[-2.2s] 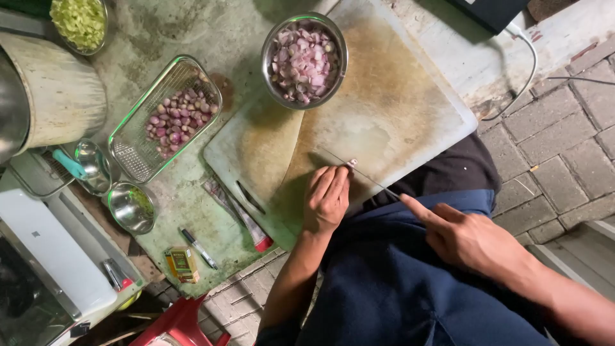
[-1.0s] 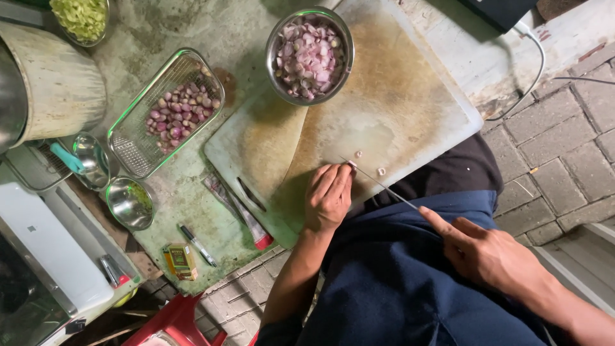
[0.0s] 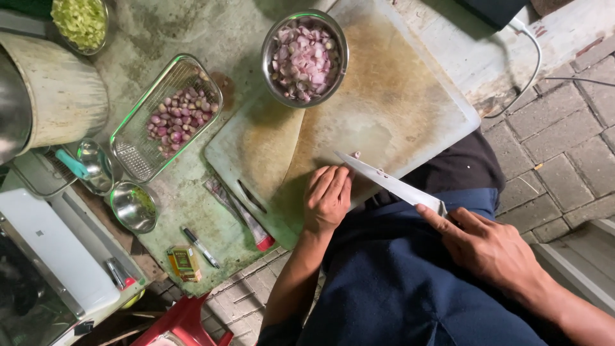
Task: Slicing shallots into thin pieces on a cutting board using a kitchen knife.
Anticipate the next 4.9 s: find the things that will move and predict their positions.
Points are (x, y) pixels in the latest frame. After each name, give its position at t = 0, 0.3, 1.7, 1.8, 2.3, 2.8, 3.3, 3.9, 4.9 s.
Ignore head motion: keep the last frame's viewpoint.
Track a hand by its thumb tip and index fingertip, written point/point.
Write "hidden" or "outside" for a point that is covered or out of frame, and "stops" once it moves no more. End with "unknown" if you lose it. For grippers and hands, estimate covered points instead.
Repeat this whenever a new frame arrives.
kitchen knife: (404, 191) (408, 194) (401, 197) (411, 190) (386, 188) (371, 179) (400, 190) (384, 190) (396, 194)
right hand: (446, 241)/(423, 206) (452, 242)/(431, 208) (447, 246)/(424, 209) (456, 239)/(436, 203) (434, 236)/(411, 201) (416, 224)/(390, 189) (448, 238)/(424, 200) (432, 238)/(409, 201) (445, 242)/(419, 205)

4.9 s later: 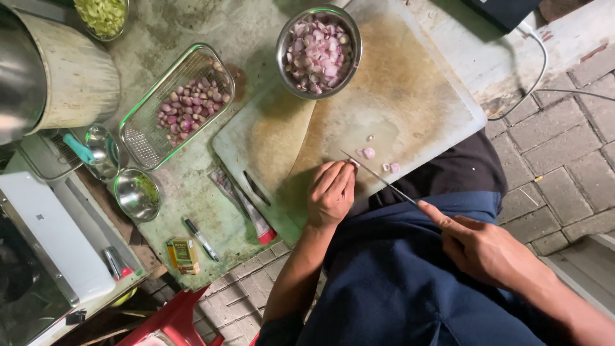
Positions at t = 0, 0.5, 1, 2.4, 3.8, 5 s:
kitchen knife: (400, 191) (396, 190) (403, 193) (413, 196) (395, 190) (395, 191)
right hand: (447, 240)/(422, 202) (443, 242)/(419, 201) (452, 242)/(425, 204) (465, 249)/(438, 207) (441, 238)/(415, 199) (443, 243)/(418, 204)

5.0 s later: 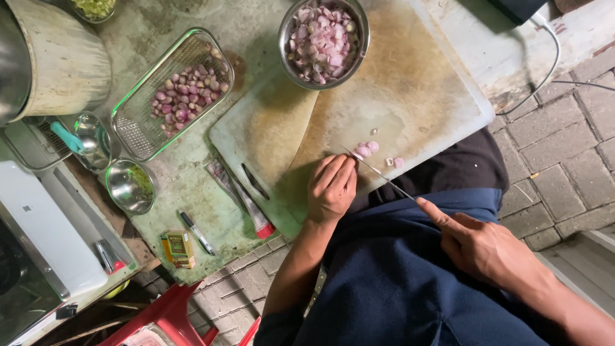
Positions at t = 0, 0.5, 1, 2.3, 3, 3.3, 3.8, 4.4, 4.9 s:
right hand: (445, 240)/(421, 200) (433, 229)/(410, 189) (447, 239)/(422, 198) (439, 229)/(411, 190) (453, 234)/(427, 192) (450, 233)/(422, 194) (450, 233)/(427, 191) (453, 227)/(425, 186) (441, 217)/(416, 181)

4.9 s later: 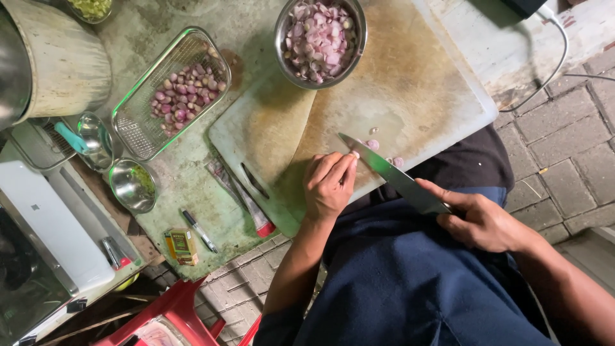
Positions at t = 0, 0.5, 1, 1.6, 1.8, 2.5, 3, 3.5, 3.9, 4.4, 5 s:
kitchen knife: (406, 186) (396, 186) (397, 186) (392, 187) (393, 188) (392, 190) (396, 191) (389, 188) (381, 186) stops
small peeled shallot: (355, 155) (350, 157) (348, 159) (346, 161) (345, 161) (342, 161) (344, 160) (344, 160) (340, 161) stops
left hand: (354, 155)/(354, 154) (350, 158)/(350, 157) (347, 158)/(348, 158) (346, 160)/(345, 158) (345, 160)/(345, 159) (342, 161)/(342, 160) (343, 160)/(343, 158) (344, 161)/(343, 158) (339, 163)/(338, 159) (333, 164)/(335, 166) (333, 168)/(334, 167)
right hand: (443, 217)/(417, 180) (440, 226)/(414, 186) (441, 225)/(415, 185) (438, 229)/(411, 189) (438, 228)/(411, 189) (438, 229)/(411, 189) (436, 225)/(415, 189) (428, 220)/(406, 185) (426, 229)/(399, 191) (428, 233)/(402, 194) (426, 234)/(399, 195)

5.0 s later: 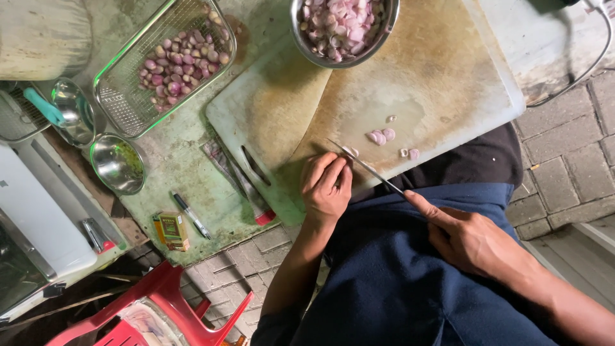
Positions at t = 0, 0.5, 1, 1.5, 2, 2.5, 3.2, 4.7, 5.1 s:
kitchen knife: (386, 183) (385, 181) (388, 176) (398, 176) (393, 182) (395, 184) (394, 185) (386, 178) (433, 150)
left hand: (343, 159)/(344, 158) (341, 157)/(345, 159) (343, 155)/(346, 157) (354, 157)/(348, 151) (347, 157)/(346, 155) (349, 160)/(350, 159) (347, 158)/(346, 155) (354, 165)/(358, 163) (371, 157)/(358, 147)
right hand: (433, 232)/(409, 190) (428, 229)/(405, 188) (432, 225)/(411, 184) (441, 227)/(419, 183) (439, 231)/(415, 188) (445, 231)/(417, 190) (444, 232)/(416, 192) (426, 217)/(405, 179) (468, 201)/(456, 159)

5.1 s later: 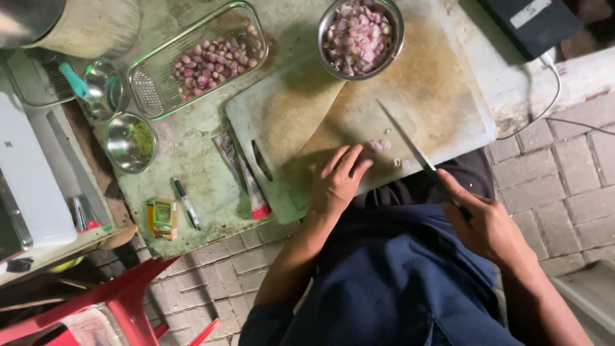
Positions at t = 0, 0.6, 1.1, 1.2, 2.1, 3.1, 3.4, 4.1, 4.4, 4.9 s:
kitchen knife: (424, 161) (404, 171) (394, 167) (394, 167) (399, 122) (448, 123) (472, 160) (406, 187) (403, 187) (432, 130)
bunch of thin shallot slices: (379, 146) (378, 146) (374, 143) (374, 144) (353, 30) hidden hidden hidden hidden hidden
left hand: (371, 159)/(361, 148) (385, 174)/(372, 132) (384, 154)/(369, 128) (383, 154)/(369, 130) (358, 26)/(350, 16) (359, 79)/(371, 29) (345, 102)/(347, 83) (366, 150)/(369, 140) (368, 152)/(369, 144) (356, 46)/(366, 36)
right hand: (451, 209)/(442, 170) (432, 206)/(419, 175) (419, 201)/(407, 170) (420, 201)/(406, 169) (424, 175)/(415, 129) (477, 184)/(469, 154) (503, 206)/(492, 175) (439, 214)/(417, 195) (435, 212)/(415, 193) (460, 178)/(448, 144)

